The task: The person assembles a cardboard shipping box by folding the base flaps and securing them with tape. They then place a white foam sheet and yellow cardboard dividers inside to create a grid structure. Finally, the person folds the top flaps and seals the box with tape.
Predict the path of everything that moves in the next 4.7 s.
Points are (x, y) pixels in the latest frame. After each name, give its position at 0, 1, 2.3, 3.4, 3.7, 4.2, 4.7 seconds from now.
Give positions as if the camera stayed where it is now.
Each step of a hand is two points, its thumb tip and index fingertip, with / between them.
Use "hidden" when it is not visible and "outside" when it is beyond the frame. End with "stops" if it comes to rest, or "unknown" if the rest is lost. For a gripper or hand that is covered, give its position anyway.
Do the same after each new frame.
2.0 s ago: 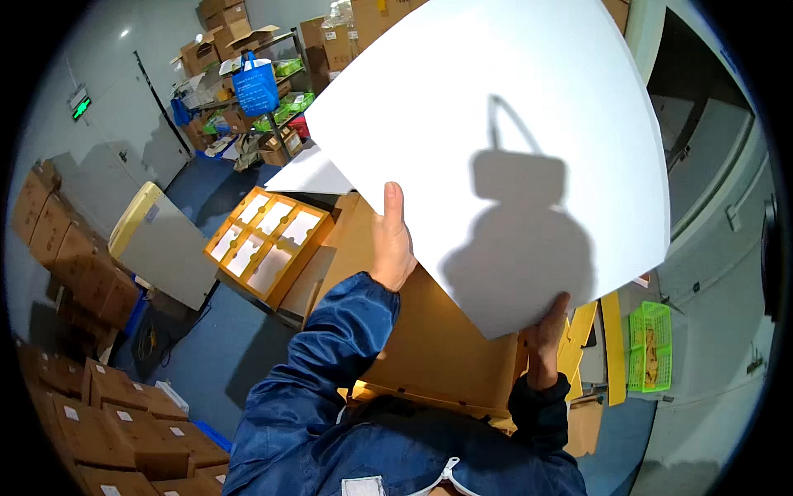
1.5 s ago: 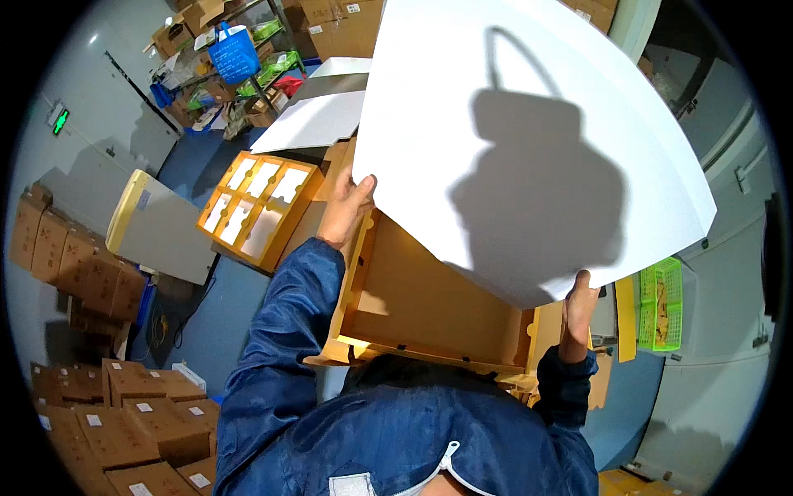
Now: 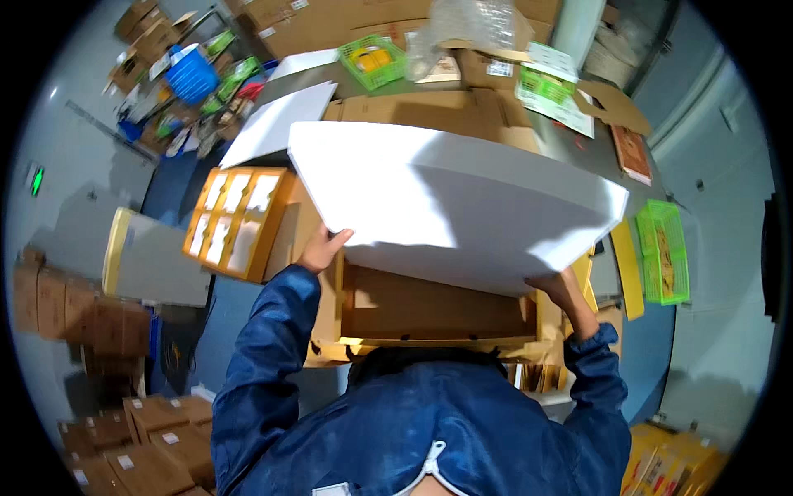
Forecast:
white foam sheet: (452, 205) (460, 228) (453, 251) (457, 247) (453, 255) (413, 245) (413, 245)
yellow cardboard box tray: (436, 300) (436, 300) (436, 300) (436, 300) (436, 300) (477, 247) (419, 246)
left hand: (350, 231)/(346, 217) (368, 273)/(366, 268) (383, 179)/(382, 177) (406, 224)/(406, 199) (415, 227)/(411, 200) (375, 181)/(368, 175) (327, 290)/(309, 277)
right hand: (528, 279)/(531, 255) (550, 282)/(553, 259) (509, 186)/(511, 184) (494, 229)/(500, 205) (480, 237)/(491, 212) (581, 274)/(588, 260) (613, 292)/(631, 286)

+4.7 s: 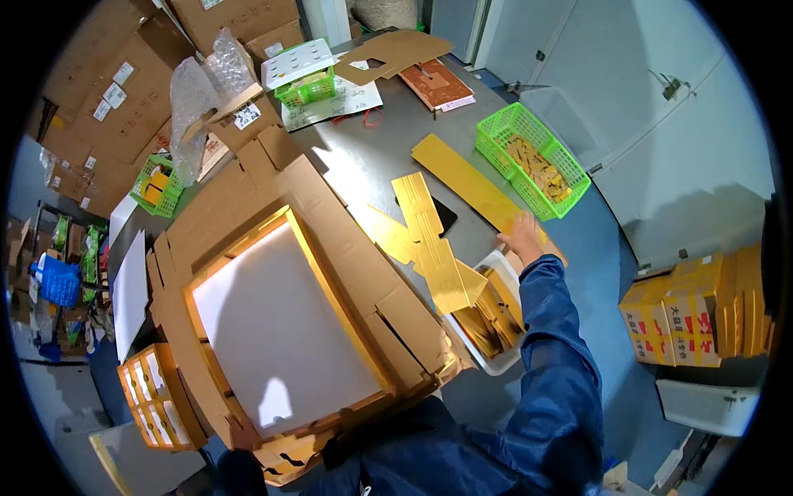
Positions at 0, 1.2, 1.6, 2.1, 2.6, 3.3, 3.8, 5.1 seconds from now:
yellow cardboard box tray: (287, 332) (273, 351) stops
long yellow cardboard divider: (483, 195) (296, 367) (306, 377) (309, 384) (344, 372) (365, 337) (336, 340) (265, 397)
left hand: (250, 418)/(233, 413) (299, 371)/(301, 357) (270, 378)/(265, 366) (276, 375)/(278, 363) (319, 367)/(326, 355) (321, 336)/(334, 319) (304, 366)/(309, 348) (204, 394)/(215, 382)
right hand: (500, 237)/(517, 215) (365, 386)/(358, 345) (356, 399)/(348, 375) (344, 422)/(343, 409) (349, 369)/(339, 359) (525, 162)/(535, 144) (309, 370)/(301, 315) (301, 435)/(291, 383)

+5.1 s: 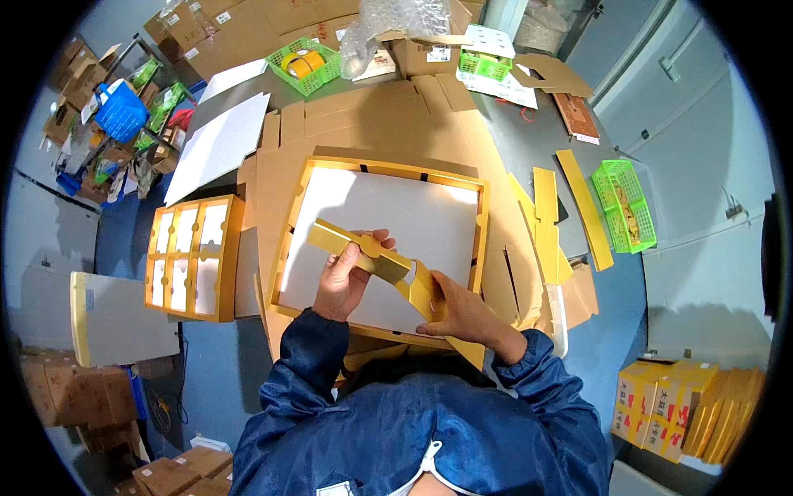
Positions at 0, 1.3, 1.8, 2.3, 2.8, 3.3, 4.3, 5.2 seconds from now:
long yellow cardboard divider: (403, 275) (348, 258) (344, 255) (389, 253) (452, 271) (405, 258) (319, 237) (375, 250)
left hand: (349, 242)/(369, 235) (326, 240)/(340, 232) (414, 295)/(424, 287) (364, 288)/(348, 257) (372, 295)/(367, 288) (324, 272)/(320, 261) (297, 255)/(293, 255) (450, 272)/(450, 256)
right hand: (422, 326)/(433, 272) (439, 314)/(448, 292) (423, 305)/(436, 301) (490, 282)/(493, 273) (450, 290)/(440, 248) (337, 271)/(335, 260) (315, 239)/(319, 238) (459, 297)/(474, 283)

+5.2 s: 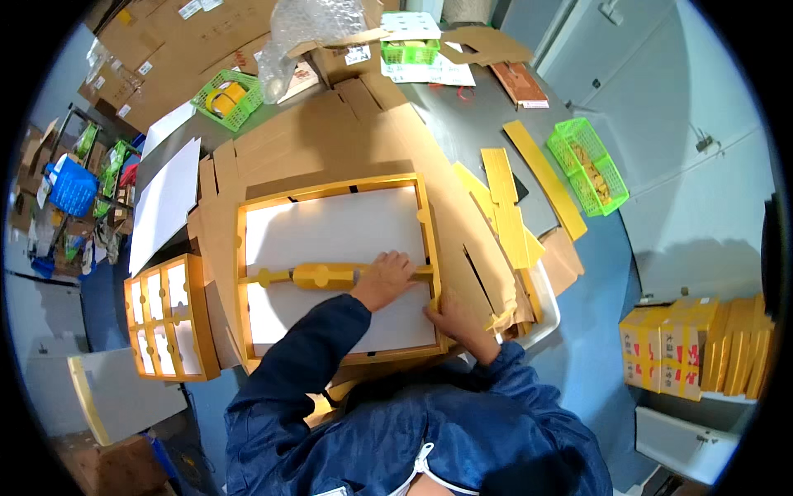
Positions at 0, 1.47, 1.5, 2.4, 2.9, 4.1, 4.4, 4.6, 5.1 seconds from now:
yellow cardboard box tray: (338, 273) (352, 281) (353, 280) (356, 240) (342, 253) (349, 267) stops
long yellow cardboard divider: (335, 275) (334, 286) (334, 286) (346, 234) (342, 256) stops
short yellow cardboard divider: (506, 207) (506, 207) (506, 207) (505, 208) (502, 203) (390, 294) (388, 310) (355, 294) (335, 296)
left hand: (412, 284)/(408, 268) (409, 244)/(401, 238) (409, 244)/(402, 239) (365, 236)/(353, 223) (364, 359)/(359, 349) (379, 306)/(380, 288) (362, 309)/(363, 289) (312, 292)/(328, 273) (280, 292)/(296, 276)
right hand: (427, 308)/(441, 288) (445, 268)/(448, 256) (445, 268)/(447, 256) (508, 216)/(518, 203) (497, 237)/(514, 216) (395, 316)/(397, 291) (391, 332)/(393, 313) (394, 328)/(386, 270) (414, 327)/(413, 284)

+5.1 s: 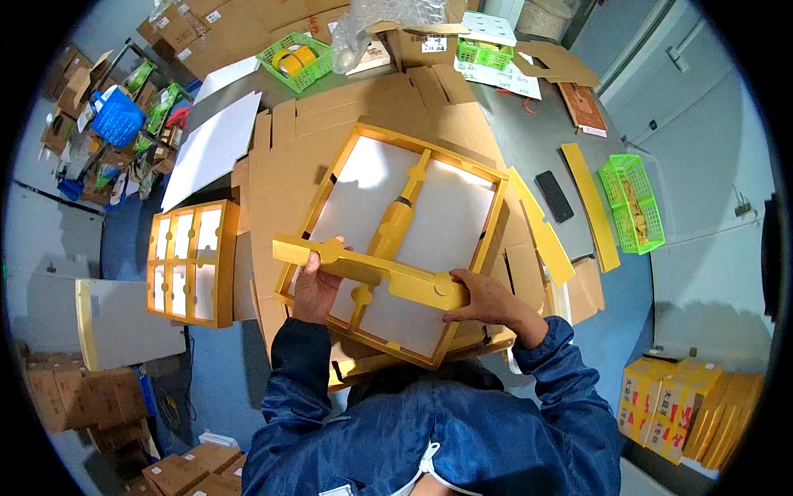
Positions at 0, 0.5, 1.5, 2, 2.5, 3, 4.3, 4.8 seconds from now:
long yellow cardboard divider: (390, 233) (390, 233) (390, 233) (390, 233) (390, 233) (396, 211) (393, 207) (416, 210)
short yellow cardboard divider: (372, 270) (405, 279) (387, 184) (378, 192) (405, 205) (408, 199) (412, 203) (417, 209)
left hand: (319, 254)/(337, 242) (339, 293)/(336, 253) (329, 197)/(313, 181) (326, 205)/(323, 207) (393, 209)/(393, 199) (404, 220)/(400, 217) (405, 219)/(405, 218) (413, 218)/(405, 208)
right hand: (442, 318)/(450, 276) (488, 283)/(491, 272) (369, 186)/(372, 185) (360, 189)/(362, 182) (419, 218)/(431, 213) (419, 206)/(432, 206) (425, 214)/(436, 217) (429, 218)/(435, 205)

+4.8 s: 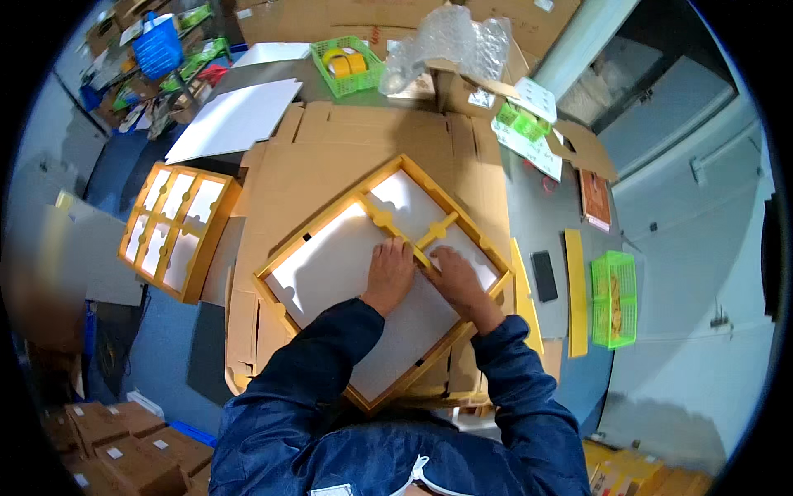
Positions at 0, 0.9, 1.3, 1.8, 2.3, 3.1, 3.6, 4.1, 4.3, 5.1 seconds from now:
short yellow cardboard divider: (419, 254) (380, 247) (381, 246) (403, 254) stops
short yellow cardboard divider: (524, 295) (524, 295) (524, 295) (524, 295) (526, 293) (520, 284) (436, 340) (405, 370) (385, 344) (372, 350)
left hand: (412, 262)/(408, 250) (433, 253)/(433, 250) (436, 253)/(436, 249) (331, 267)/(315, 244) (295, 299)/(289, 270) (364, 299)/(366, 277) (391, 333)/(404, 326) (386, 355)/(398, 340) (350, 314)/(370, 304) (310, 336)/(296, 294)
right hand: (428, 267)/(437, 255) (460, 295)/(464, 290) (458, 294)/(463, 290) (473, 290)/(482, 274) (507, 306)/(520, 292) (525, 352)/(550, 328) (421, 371)/(459, 321) (398, 400)/(402, 363) (414, 408)/(432, 347) (449, 387)/(455, 374)

